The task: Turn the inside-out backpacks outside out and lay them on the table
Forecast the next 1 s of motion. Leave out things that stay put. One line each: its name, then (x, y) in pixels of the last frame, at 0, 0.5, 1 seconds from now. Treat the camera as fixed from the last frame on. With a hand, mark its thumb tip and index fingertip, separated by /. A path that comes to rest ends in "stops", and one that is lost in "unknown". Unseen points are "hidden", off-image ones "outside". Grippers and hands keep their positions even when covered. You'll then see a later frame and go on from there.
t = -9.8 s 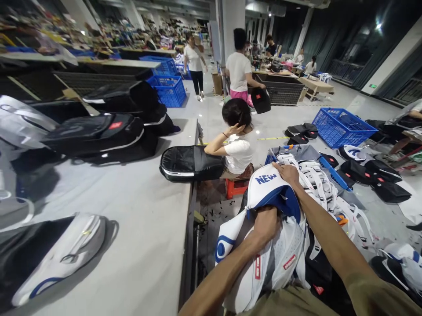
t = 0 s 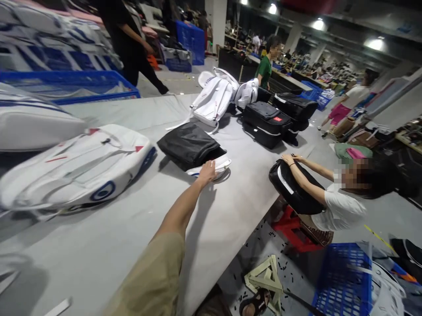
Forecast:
inside-out backpack, black lining and white top: (193, 151) (210, 192) (286, 257)
left hand: (218, 172)/(216, 166) (241, 221)/(236, 220) (287, 264)/(275, 264)

